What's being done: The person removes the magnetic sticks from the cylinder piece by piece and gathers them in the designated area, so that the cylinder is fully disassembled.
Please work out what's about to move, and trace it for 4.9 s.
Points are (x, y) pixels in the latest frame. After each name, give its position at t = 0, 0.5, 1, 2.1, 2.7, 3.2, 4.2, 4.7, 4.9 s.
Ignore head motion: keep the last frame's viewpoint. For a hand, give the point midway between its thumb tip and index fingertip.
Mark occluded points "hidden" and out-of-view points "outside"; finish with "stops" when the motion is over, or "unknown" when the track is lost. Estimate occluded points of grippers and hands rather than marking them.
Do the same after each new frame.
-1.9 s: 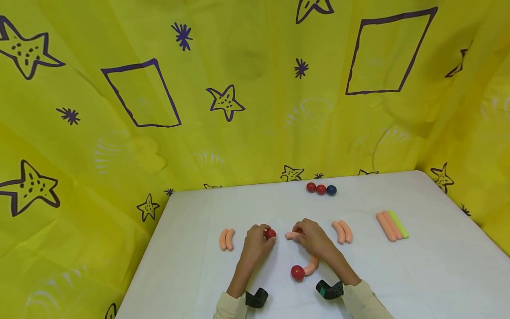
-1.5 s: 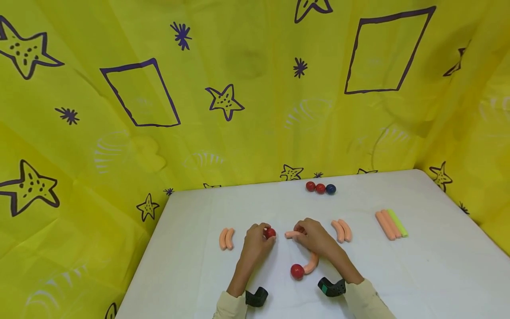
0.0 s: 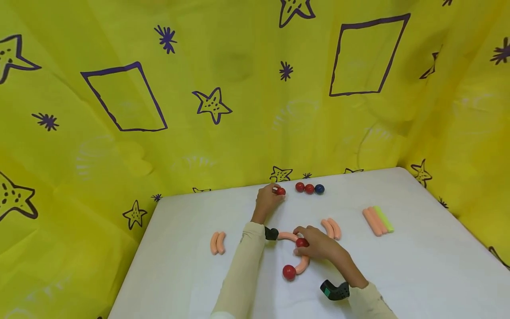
curved peach magnetic stick: (288, 236) (289, 236) (289, 236) (288, 235) (279, 236) (274, 236) (271, 239) (271, 239) (272, 243)
red magnetic ball: (302, 244) (302, 243) (302, 244) (302, 244) (295, 235) (285, 233) stops
red magnetic ball: (289, 272) (289, 273) (289, 273) (289, 272) (300, 267) (300, 261) stops
left hand: (286, 193) (293, 189) (291, 190) (287, 198) (287, 217) (279, 234) (276, 243) stops
right hand: (299, 245) (299, 245) (298, 245) (298, 245) (296, 239) (288, 234) stops

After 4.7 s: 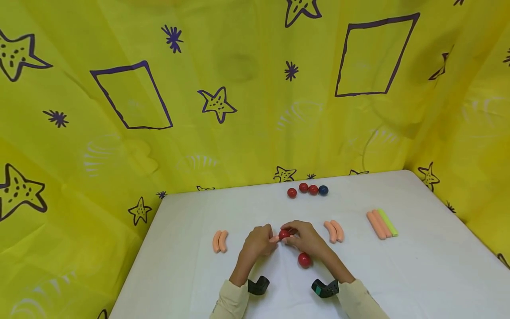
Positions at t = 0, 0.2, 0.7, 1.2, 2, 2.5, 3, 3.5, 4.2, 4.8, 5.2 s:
curved peach magnetic stick: (273, 239) (274, 243) (269, 237) (226, 225) (209, 241) stops
red magnetic ball: (284, 235) (285, 233) (285, 233) (285, 233) (286, 233) (286, 234) (286, 234) (283, 240) (279, 239) (270, 233) (271, 233)
left hand: (278, 243) (279, 246) (273, 239) (230, 228) (211, 239) (211, 236) (224, 222) (281, 237) (286, 243) (277, 235) (277, 234)
right hand: (286, 235) (287, 234) (287, 234) (287, 234) (289, 233) (292, 235) (296, 238) stops

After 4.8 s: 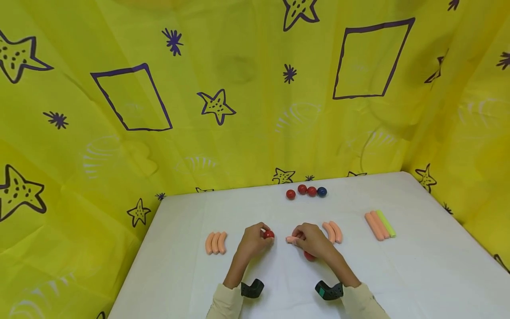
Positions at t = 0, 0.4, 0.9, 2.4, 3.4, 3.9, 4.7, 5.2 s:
red magnetic ball: (269, 235) (270, 234) (272, 217) (280, 194) stops
red magnetic ball: (309, 255) (309, 255) (308, 255) (305, 256) (302, 257) (286, 251) (283, 243) (284, 242)
left hand: (275, 237) (276, 236) (278, 219) (282, 196) (273, 209) (277, 229) (290, 245) (290, 245)

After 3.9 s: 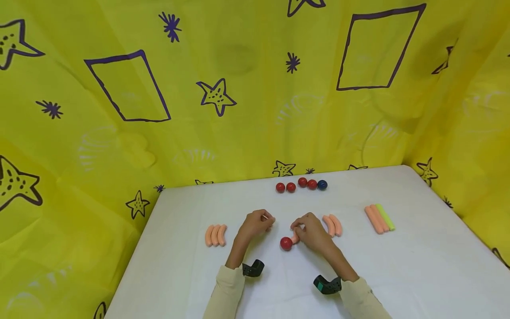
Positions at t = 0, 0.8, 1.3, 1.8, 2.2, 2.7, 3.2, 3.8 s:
red magnetic ball: (286, 244) (283, 236) (284, 235) (278, 230) (268, 226) (269, 216) (268, 193) (270, 189)
left hand: (277, 222) (290, 238) (290, 238) (284, 233) (275, 228) (275, 218) (273, 193) (274, 190)
right hand: (298, 231) (294, 238) stops

